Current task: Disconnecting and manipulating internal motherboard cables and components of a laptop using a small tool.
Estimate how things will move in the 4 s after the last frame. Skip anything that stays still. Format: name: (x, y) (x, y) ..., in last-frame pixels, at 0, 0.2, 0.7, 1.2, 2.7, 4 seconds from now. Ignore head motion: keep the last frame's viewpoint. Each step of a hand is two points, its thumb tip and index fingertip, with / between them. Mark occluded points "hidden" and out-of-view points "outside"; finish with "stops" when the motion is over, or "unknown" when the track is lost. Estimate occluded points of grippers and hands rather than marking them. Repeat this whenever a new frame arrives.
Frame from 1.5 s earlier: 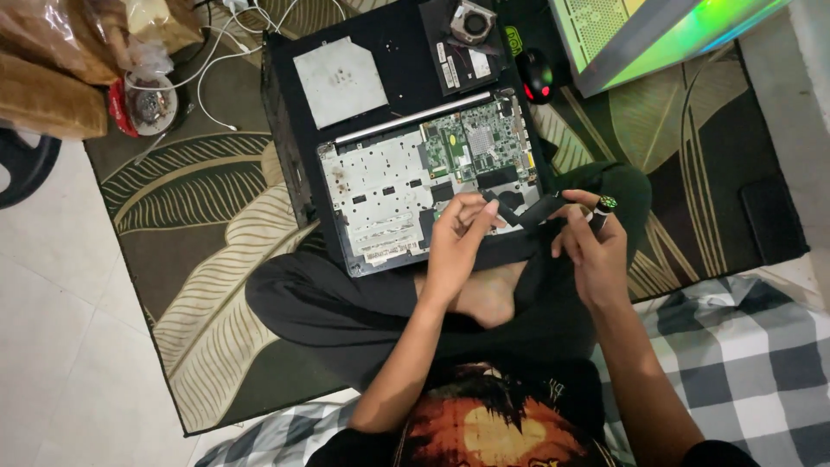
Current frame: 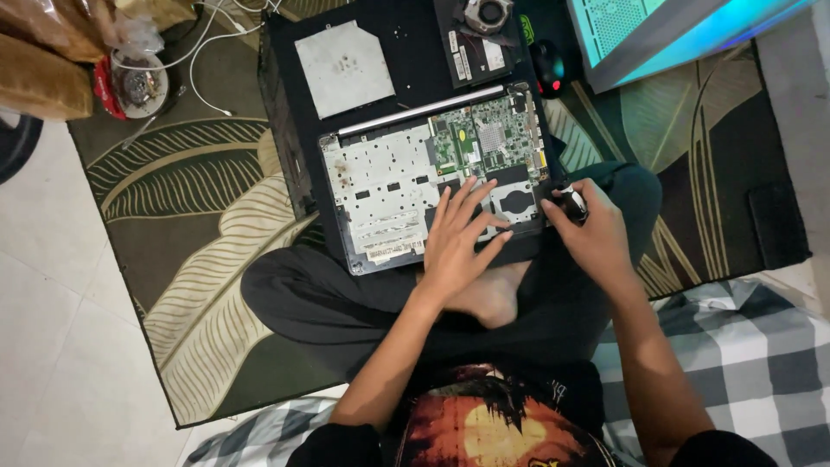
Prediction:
small black and silver screwdriver: (572, 205) (570, 204) (586, 193) (521, 206) (540, 192) (513, 164)
left hand: (513, 233)/(506, 225) (512, 233)/(505, 222) (471, 199)/(474, 191) (409, 97)/(403, 78) (395, 88)/(395, 95) (454, 186)/(441, 173)
right hand: (546, 204)/(561, 197) (546, 204)/(559, 192) (589, 184)/(592, 157) (513, 201)/(515, 176) (531, 191)/(548, 155) (496, 172)/(553, 136)

